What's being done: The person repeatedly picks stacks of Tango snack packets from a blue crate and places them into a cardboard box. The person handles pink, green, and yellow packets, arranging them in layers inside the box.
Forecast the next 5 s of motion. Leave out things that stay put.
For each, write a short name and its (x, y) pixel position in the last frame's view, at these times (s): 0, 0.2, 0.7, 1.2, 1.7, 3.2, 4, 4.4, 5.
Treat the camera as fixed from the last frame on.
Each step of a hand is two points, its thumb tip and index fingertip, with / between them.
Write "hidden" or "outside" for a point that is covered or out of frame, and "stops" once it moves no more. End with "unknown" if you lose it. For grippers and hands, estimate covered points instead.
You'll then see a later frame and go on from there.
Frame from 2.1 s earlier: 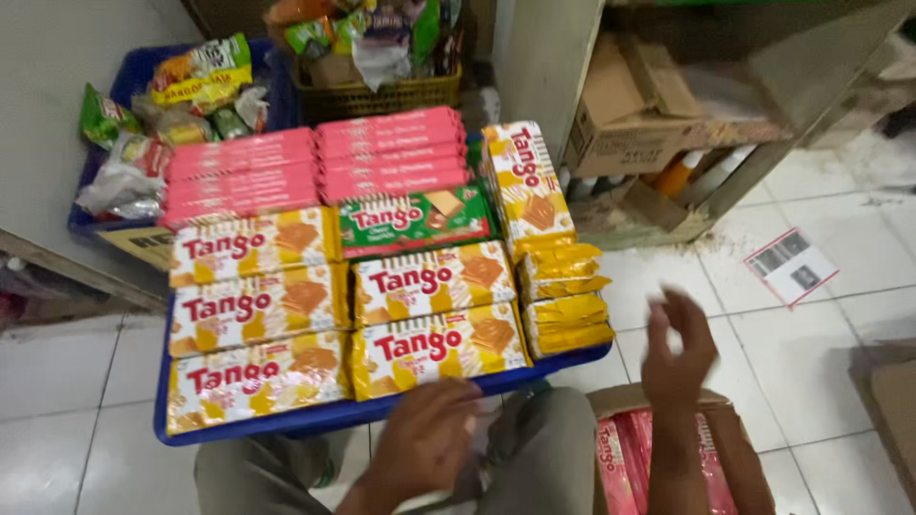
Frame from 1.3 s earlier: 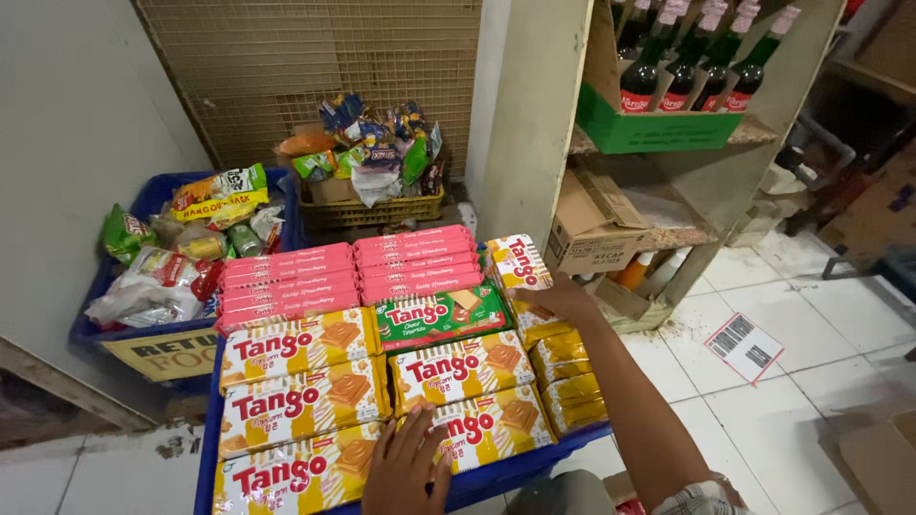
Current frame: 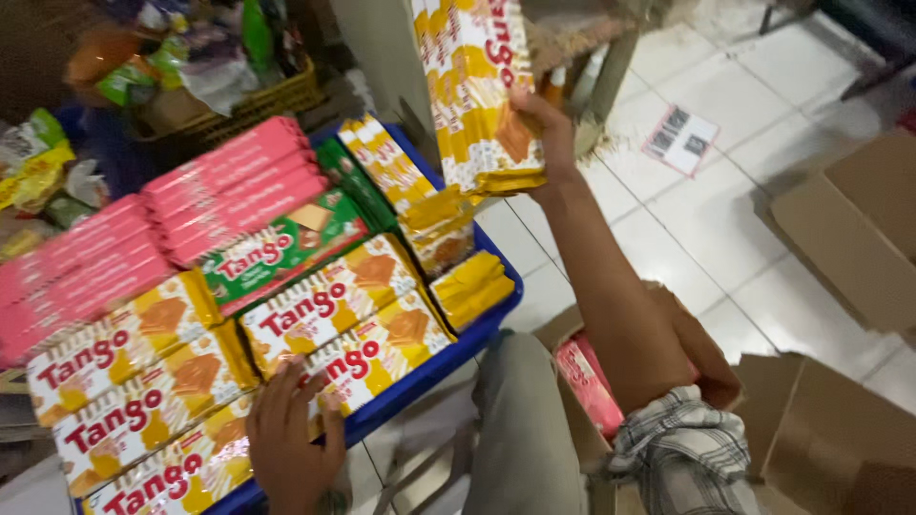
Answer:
stack of yellow Tango packets: (479, 79) (598, 163) (663, 359) (624, 351) (611, 350) (622, 349) (608, 378) (597, 377) (598, 381)
left hand: (329, 404)/(323, 381) (372, 406)/(362, 392) (576, 349)/(571, 344) (562, 344)/(566, 335) (563, 345)/(568, 332) stops
right hand: (512, 106)/(475, 91) (634, 171)/(618, 166) (665, 381)/(680, 356) (615, 382)/(637, 353) (606, 388)/(625, 348) (615, 381)/(636, 357) (612, 381)/(600, 367) (590, 381)/(600, 366) (598, 375)/(606, 359)

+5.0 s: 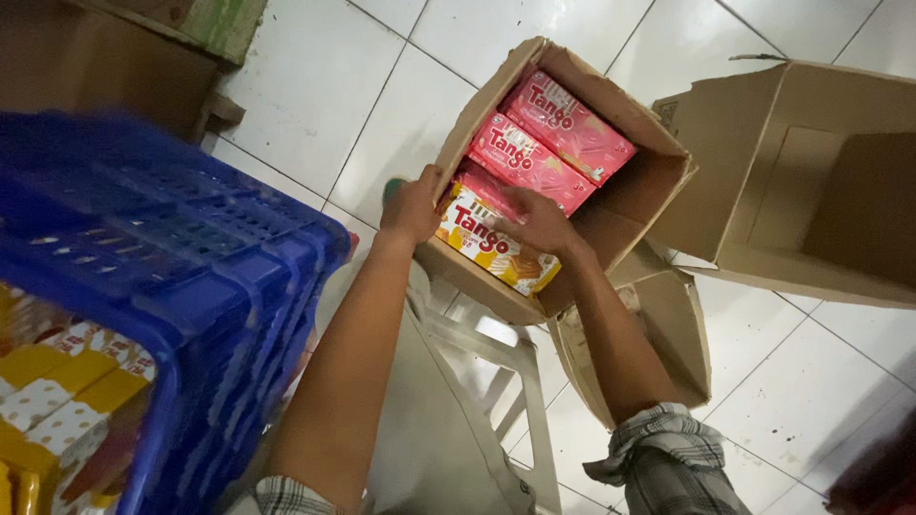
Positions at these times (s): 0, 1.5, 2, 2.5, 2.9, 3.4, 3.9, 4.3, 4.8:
pink Tango packet: (531, 166) (515, 183) stops
pink Tango packet: (568, 123) (568, 123) (560, 122) (545, 142) stops
left hand: (442, 215)/(442, 180) (443, 221)/(444, 183) (437, 214)/(440, 181) (436, 223)/(439, 185) (438, 223)/(441, 184) (445, 210)/(448, 165) (443, 212)/(442, 170) (360, 316)/(360, 308) outside
right hand: (494, 232)/(503, 197) (506, 215)/(516, 158) (552, 169)/(592, 112) (541, 193)/(562, 136) (536, 182)/(552, 139) (523, 190)/(574, 143) (530, 182)/(572, 134) (474, 209)/(484, 180) outside

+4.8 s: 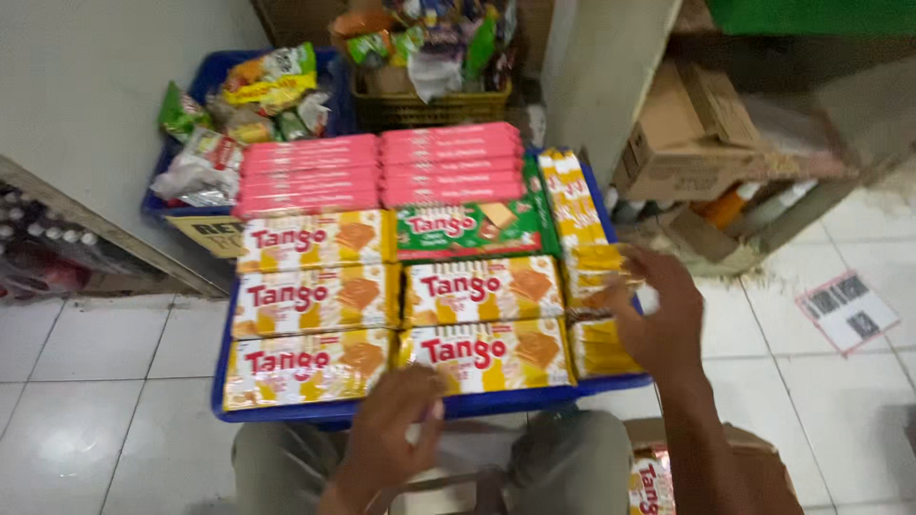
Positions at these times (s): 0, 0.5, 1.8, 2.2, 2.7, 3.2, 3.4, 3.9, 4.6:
stack of green Tango packets: (467, 227) (467, 227) (458, 212) (528, 204) (815, 344) (747, 508) outside outside (776, 498)
left hand: (438, 412)/(445, 394) (381, 359)/(370, 316) (386, 358)/(374, 316) (386, 361)/(375, 317) (485, 391)/(486, 366) (738, 459)/(741, 436) (708, 466)/(696, 437) (649, 450)/(672, 435) (657, 452)/(673, 436)
right hand: (617, 284)/(622, 254) (459, 247)/(504, 212) (474, 189)/(532, 172) (580, 198)/(592, 183) (889, 464)/(844, 391) outside outside outside outside

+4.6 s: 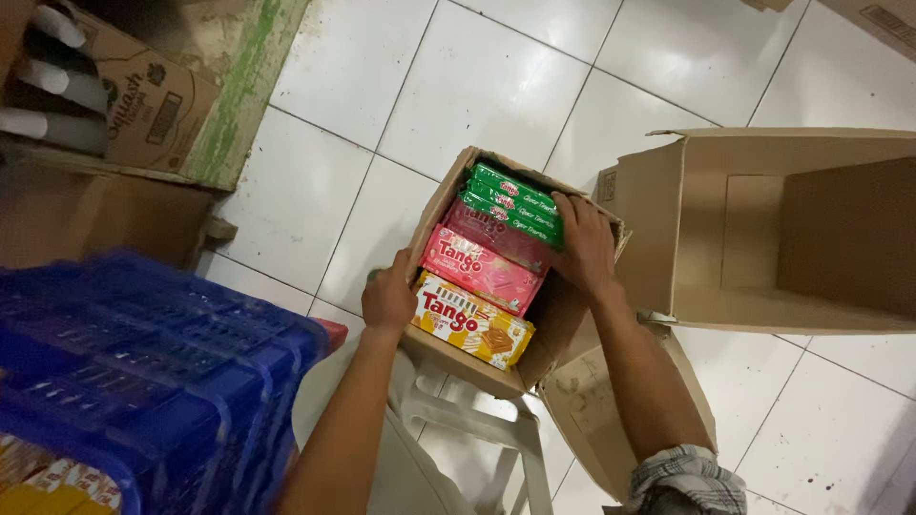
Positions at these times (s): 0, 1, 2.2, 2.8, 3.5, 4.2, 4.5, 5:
left hand: (413, 297)/(411, 262) (456, 287)/(458, 249) (525, 313)/(496, 263) (429, 270)/(411, 228) (415, 276)/(410, 247) (411, 281)/(401, 258) (415, 278)/(406, 257) (406, 288)/(404, 261)
right hand: (548, 258)/(554, 200) (527, 226)/(538, 184) (522, 224)/(530, 188) (483, 228)/(487, 189) (485, 241)/(488, 196) (511, 253)/(534, 210) (504, 253)/(526, 209) (462, 237)/(483, 193)

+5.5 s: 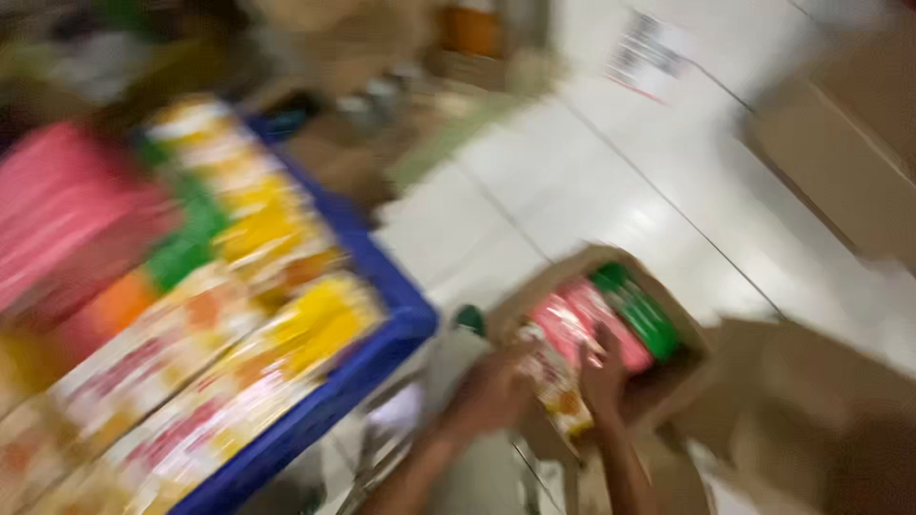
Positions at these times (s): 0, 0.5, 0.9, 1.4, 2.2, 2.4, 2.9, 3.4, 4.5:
stack of pink Tango packets: (93, 250) (93, 250) (93, 250) (80, 246) (49, 279) (57, 366) (564, 436) (650, 393) (591, 364)
left hand: (528, 383)/(542, 350) outside outside outside outside outside (402, 500)/(413, 491) (522, 359)/(526, 345) (509, 353)/(518, 329)
right hand: (585, 346)/(599, 329) (180, 385)/(196, 348) (131, 313)/(72, 231) (128, 281)/(59, 230) (65, 309)/outside (20, 400)/(19, 313) (612, 472)/(560, 413) (646, 421)/(644, 386) (585, 376)/(598, 353)

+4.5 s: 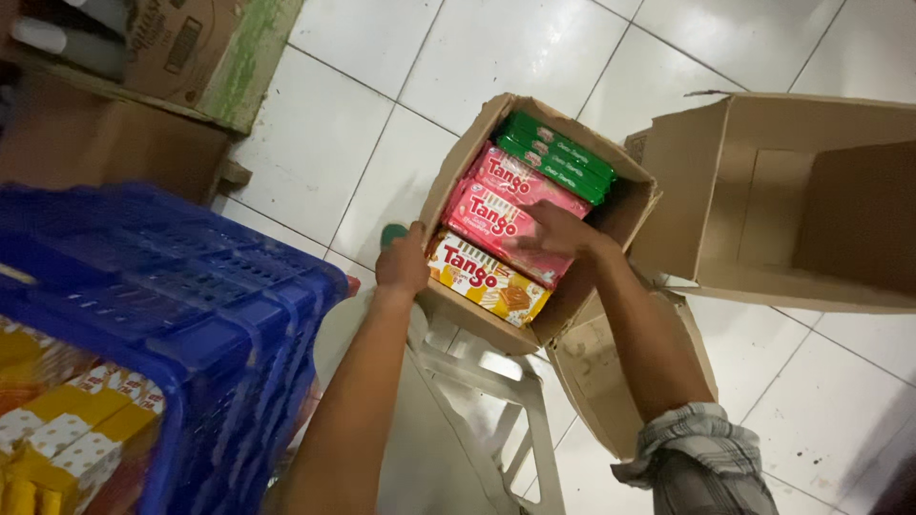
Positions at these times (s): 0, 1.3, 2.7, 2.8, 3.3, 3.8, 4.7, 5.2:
stack of pink Tango packets: (512, 233) (510, 233) (505, 234) (507, 234) (509, 234) (508, 236) (437, 291) hidden
left hand: (421, 269)/(419, 235) (425, 270)/(422, 235) (423, 271)/(422, 238) (423, 271)/(421, 237) (423, 271)/(419, 239) (423, 271)/(421, 239) (368, 444)/(379, 405) outside
right hand: (509, 254)/(517, 215) (499, 282)/(516, 210) (499, 234)/(503, 206) (500, 225)/(505, 203) (497, 222)/(501, 206) (500, 215)/(499, 211) (438, 275)/(429, 263) outside

